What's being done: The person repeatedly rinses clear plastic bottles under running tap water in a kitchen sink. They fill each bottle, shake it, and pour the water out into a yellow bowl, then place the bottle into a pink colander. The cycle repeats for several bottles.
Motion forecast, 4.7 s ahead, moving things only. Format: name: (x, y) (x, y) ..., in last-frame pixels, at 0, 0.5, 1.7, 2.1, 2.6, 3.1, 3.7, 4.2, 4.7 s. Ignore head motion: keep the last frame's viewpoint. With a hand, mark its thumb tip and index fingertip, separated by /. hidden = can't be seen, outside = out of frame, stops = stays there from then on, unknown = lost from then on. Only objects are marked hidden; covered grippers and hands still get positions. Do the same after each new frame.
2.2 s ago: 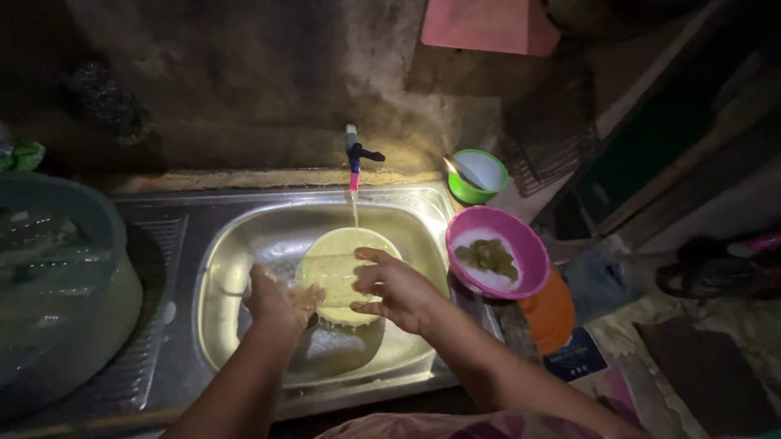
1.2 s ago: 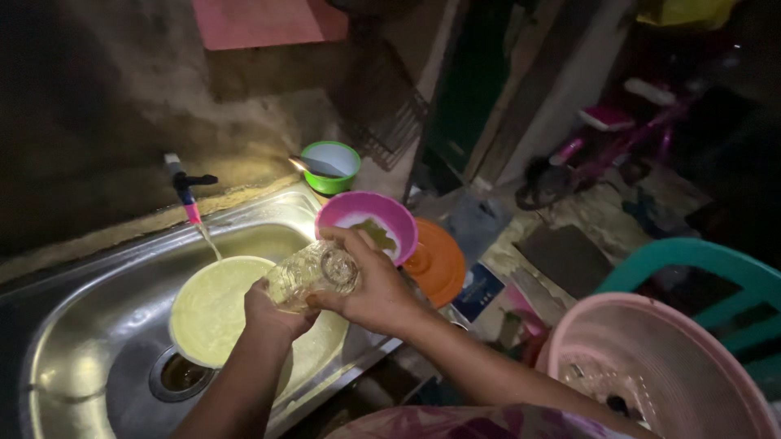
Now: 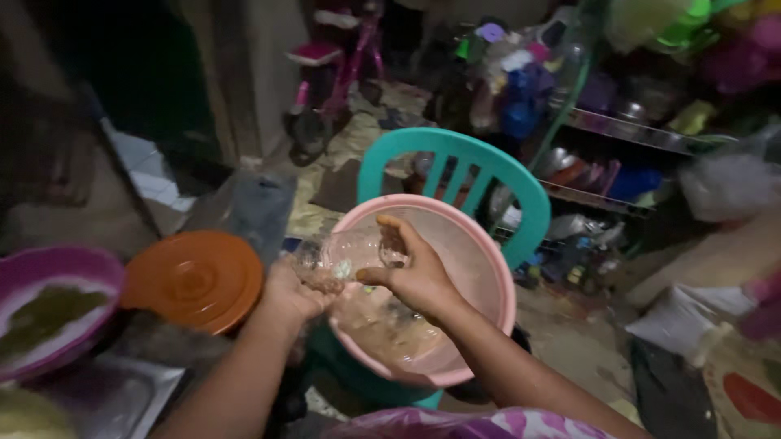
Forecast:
clear plastic bottle: (350, 255) (427, 282) hidden hidden hidden hidden hidden hidden hidden
left hand: (290, 256)/(324, 258) (379, 258)/(382, 270) (242, 291)/(215, 286) outside outside unknown
right hand: (360, 277)/(377, 221) (440, 288)/(464, 249) (272, 308)/(274, 263) outside/(33, 397) outside unknown

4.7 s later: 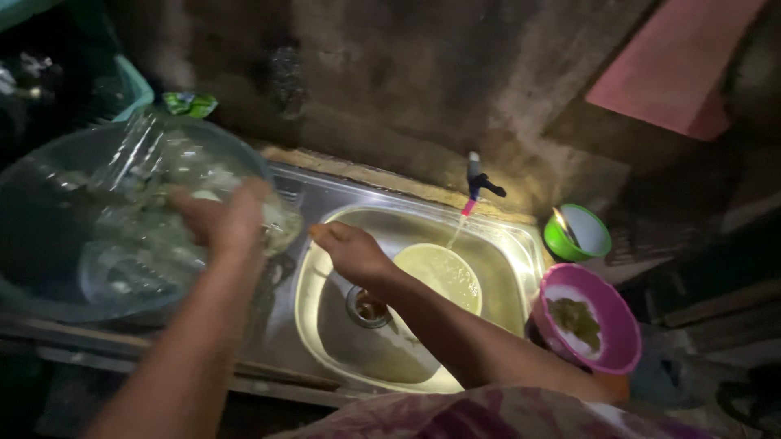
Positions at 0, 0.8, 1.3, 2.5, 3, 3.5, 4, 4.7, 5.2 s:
clear plastic bottle: (244, 219) (458, 250) (435, 233) (437, 233) (442, 237) (468, 236) (472, 256) (452, 245) (453, 260)
left hand: (257, 193)/(176, 189) (429, 217)/(397, 215) (404, 211)/(398, 223) (396, 219)/(394, 227) (407, 215)/(403, 225) (449, 194)/(455, 215) (472, 220)/(471, 232) (440, 192)/(434, 211) (482, 242)/(461, 232)
right hand: (314, 230)/(313, 231) (492, 253)/(489, 259) (465, 231)/(465, 233) (468, 231)/(475, 224) (480, 228)/(477, 227) (498, 232)/(477, 232) (493, 255)/(480, 251) (479, 235)/(468, 239) (465, 262)/(457, 258)

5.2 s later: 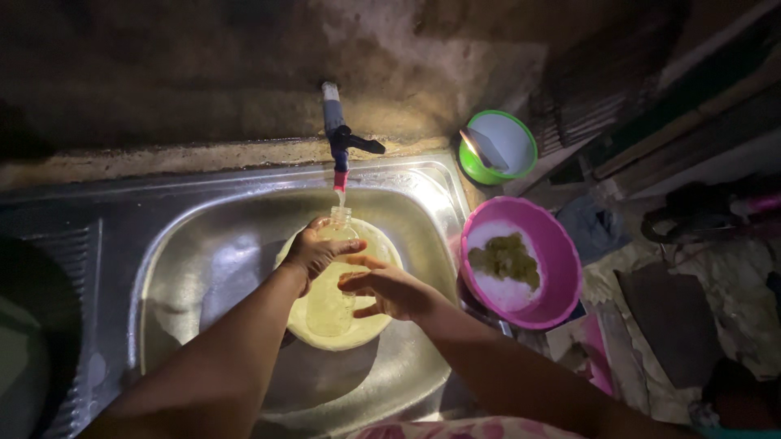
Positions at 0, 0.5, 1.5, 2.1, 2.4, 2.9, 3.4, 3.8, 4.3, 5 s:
clear plastic bottle: (332, 276) (338, 268) (340, 264) (341, 264) (340, 263) (340, 264) (340, 263) (340, 263) (336, 262) (321, 291)
left hand: (364, 244)/(340, 222) (365, 237)/(339, 213) (365, 234)/(341, 213) (366, 234)/(339, 211) (365, 234)/(339, 211) (366, 234)/(338, 210) (365, 234)/(340, 212) (366, 234)/(337, 209) (347, 220)/(322, 213) (259, 269)/(319, 278)
right hand: (347, 282)/(343, 262) (349, 278)/(349, 252) (352, 274)/(350, 248) (351, 274)/(351, 247) (352, 274)/(350, 247) (350, 274)/(351, 247) (351, 274)/(350, 246) (352, 274)/(349, 247) (359, 267)/(359, 260) (338, 238)/(356, 229)

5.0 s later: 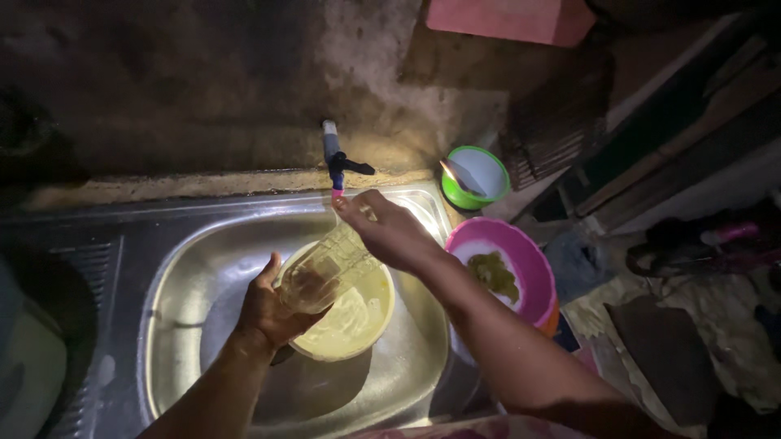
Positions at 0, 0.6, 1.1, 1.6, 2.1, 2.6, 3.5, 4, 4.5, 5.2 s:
clear plastic bottle: (327, 266) (340, 275) (317, 280) (345, 275) (340, 255) (356, 265) (341, 268) (332, 266) (322, 260) (309, 268)
left hand: (276, 252)/(325, 263) (322, 210)/(315, 237) (268, 274)/(307, 273) (358, 276)/(345, 258) (300, 242)/(333, 255) (371, 277)/(328, 254) (333, 238)/(324, 249) (291, 226)/(304, 233) (246, 251)/(279, 252) (230, 238)/(245, 241)
right hand: (341, 208)/(356, 213) (383, 259)/(360, 268) (339, 234)/(364, 213) (369, 260)/(349, 265) (365, 203)/(373, 177) (405, 238)/(376, 233) (395, 235)/(372, 239) (384, 236)/(370, 242) (365, 224)/(373, 218) (338, 251)/(337, 243)

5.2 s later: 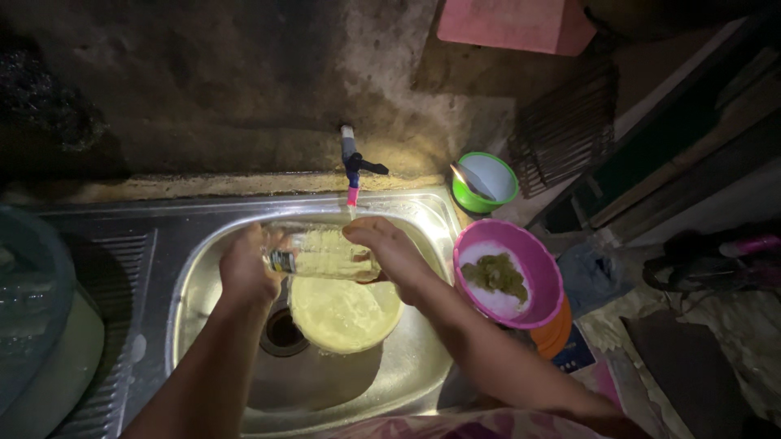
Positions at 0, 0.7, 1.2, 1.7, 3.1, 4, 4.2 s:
clear plastic bottle: (322, 252) (325, 243) (333, 252) (324, 242) (347, 243) (356, 252) (355, 250)
left hand: (252, 222)/(264, 228) (315, 246)/(336, 242) (301, 256)/(323, 265) (295, 240)/(300, 254) (334, 207)/(338, 213) (346, 224)/(344, 218) (345, 222)/(344, 216)
right hand: (350, 234)/(349, 230) (296, 259)/(322, 194) (320, 232)/(349, 205) (338, 199)/(355, 209) (355, 216)/(355, 208) (366, 232)/(365, 218) (366, 234)/(365, 214)

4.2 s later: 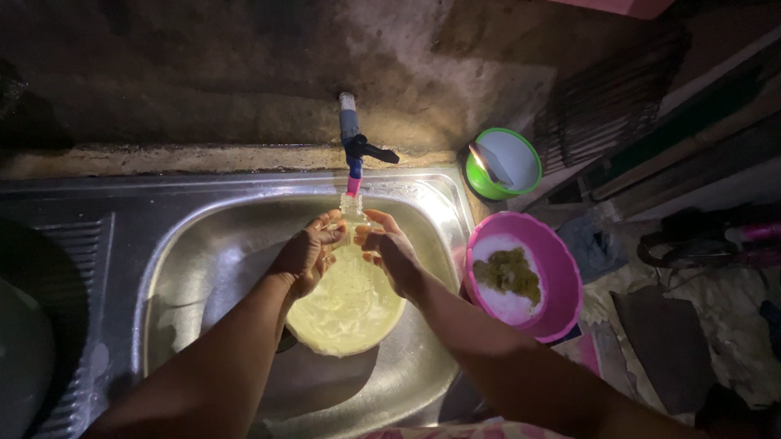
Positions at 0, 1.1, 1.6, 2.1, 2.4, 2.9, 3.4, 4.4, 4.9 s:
clear plastic bottle: (351, 259) (351, 260) (350, 267) (351, 302) (328, 261) (331, 263) (356, 347) (537, 407) outside
left hand: (341, 227)/(339, 213) (339, 222)/(339, 212) (338, 226)/(342, 220) (342, 258)/(359, 256) (321, 268)/(351, 260) (294, 259)/(326, 264) (326, 310)/(355, 312) (492, 340)/(481, 334) (664, 416)/(655, 416)
right hand: (365, 243)/(365, 214) (363, 236)/(364, 213) (361, 241)/(362, 217) (363, 239)/(346, 242) (352, 248)/(332, 251) (368, 251)/(357, 251) (384, 315)/(345, 331) (622, 406)/(571, 400) outside

